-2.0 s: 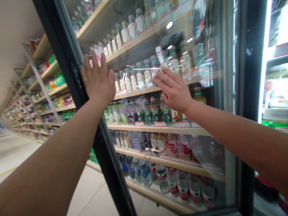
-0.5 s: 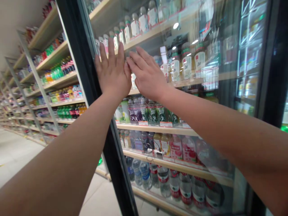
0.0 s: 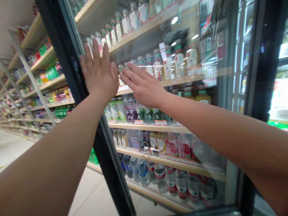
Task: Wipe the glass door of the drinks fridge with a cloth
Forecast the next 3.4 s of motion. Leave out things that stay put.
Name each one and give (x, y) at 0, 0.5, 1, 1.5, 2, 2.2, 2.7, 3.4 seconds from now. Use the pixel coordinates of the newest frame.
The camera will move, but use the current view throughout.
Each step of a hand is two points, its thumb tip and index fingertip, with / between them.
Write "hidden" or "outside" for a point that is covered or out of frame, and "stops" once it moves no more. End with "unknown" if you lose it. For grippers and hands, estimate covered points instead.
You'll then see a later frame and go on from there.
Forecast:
crumpled whitish cloth: (124, 73) (150, 56) (135, 52) (153, 77) (142, 46) (135, 58) (146, 74) (142, 62)
right hand: (134, 88)/(118, 79) (157, 68)/(147, 51) (144, 69)/(133, 50) (162, 92)/(146, 81) (145, 64)/(136, 46) (138, 74)/(125, 64) (158, 84)/(140, 78) (156, 71)/(146, 78)

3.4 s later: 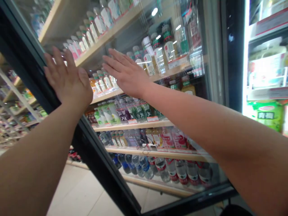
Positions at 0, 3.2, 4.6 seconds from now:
crumpled whitish cloth: (107, 64) (132, 95) (126, 126)
black-framed glass fridge door: (146, 93) (155, 100) (138, 96)
left hand: (84, 71)/(67, 51) (166, 124)/(149, 96) (136, 140)/(135, 127)
right hand: (122, 72)/(120, 79) (148, 109)/(161, 97) (153, 128)/(151, 113)

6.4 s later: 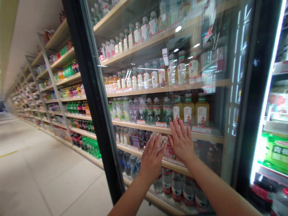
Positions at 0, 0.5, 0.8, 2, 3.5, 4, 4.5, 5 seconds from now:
crumpled whitish cloth: (160, 142) (153, 138) (162, 145) (175, 147) (150, 63) (155, 63) (154, 64) (195, 51)
black-framed glass fridge door: (166, 97) (163, 100) (162, 101) (155, 102) (161, 100) (150, 101) (149, 102) (155, 100)
left hand: (157, 147)/(164, 138) (155, 148)/(160, 138) (159, 152)/(165, 143) (131, 66)/(130, 52) (140, 73)/(132, 52) (138, 71)/(135, 54) (137, 75)/(134, 54) (136, 71)/(133, 52)
right hand: (168, 135)/(171, 122) (169, 137)/(172, 125) (172, 142)/(172, 131) (174, 162)/(168, 153) (155, 68)/(155, 50) (150, 64)/(149, 50) (151, 62)/(150, 51) (183, 55)/(186, 44)

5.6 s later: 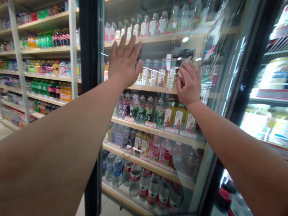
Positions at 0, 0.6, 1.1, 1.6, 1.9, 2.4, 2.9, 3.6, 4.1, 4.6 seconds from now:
crumpled whitish cloth: (185, 67) (190, 75) (174, 50) (170, 55) (173, 56) (173, 57) (180, 57) (181, 59) (183, 59) (188, 57)
left hand: (145, 63)/(141, 43) (144, 61)/(144, 43) (142, 64)/(141, 44) (140, 64)/(140, 44) (139, 64)/(139, 44) (140, 64)/(140, 43) (142, 63)/(141, 43) (137, 67)/(139, 42) stops
right hand: (182, 76)/(181, 65) (186, 77)/(187, 67) (173, 52)/(174, 37) (167, 58)/(168, 41) (172, 59)/(171, 43) (171, 61)/(174, 41) (178, 62)/(177, 49) (176, 66)/(175, 50) (179, 63)/(180, 51) (183, 63)/(188, 46)

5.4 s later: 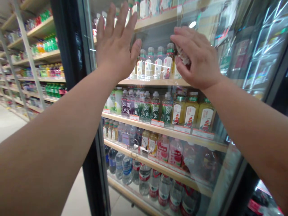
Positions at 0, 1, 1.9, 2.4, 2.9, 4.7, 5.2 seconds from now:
crumpled whitish cloth: (182, 53) (207, 25) (204, 21) (202, 37) (186, 12) hidden hidden
left hand: (136, 49)/(136, 14) (135, 51)/(136, 14) (129, 53)/(136, 12) (138, 44)/(136, 10) (139, 45)/(138, 15) unknown
right hand: (178, 59)/(169, 39) (199, 42)/(205, 5) (194, 36)/outside (195, 51)/(202, 21) (181, 25)/outside unknown

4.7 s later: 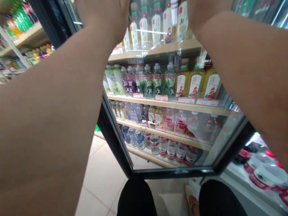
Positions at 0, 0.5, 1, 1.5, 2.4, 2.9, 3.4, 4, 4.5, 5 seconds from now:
crumpled whitish cloth: hidden hidden (166, 12) outside (163, 18) outside outside outside outside outside
black-framed glass fridge door: hidden hidden (165, 63) (165, 62) (168, 62) (169, 62) (169, 60) (173, 53) (169, 46) (167, 46)

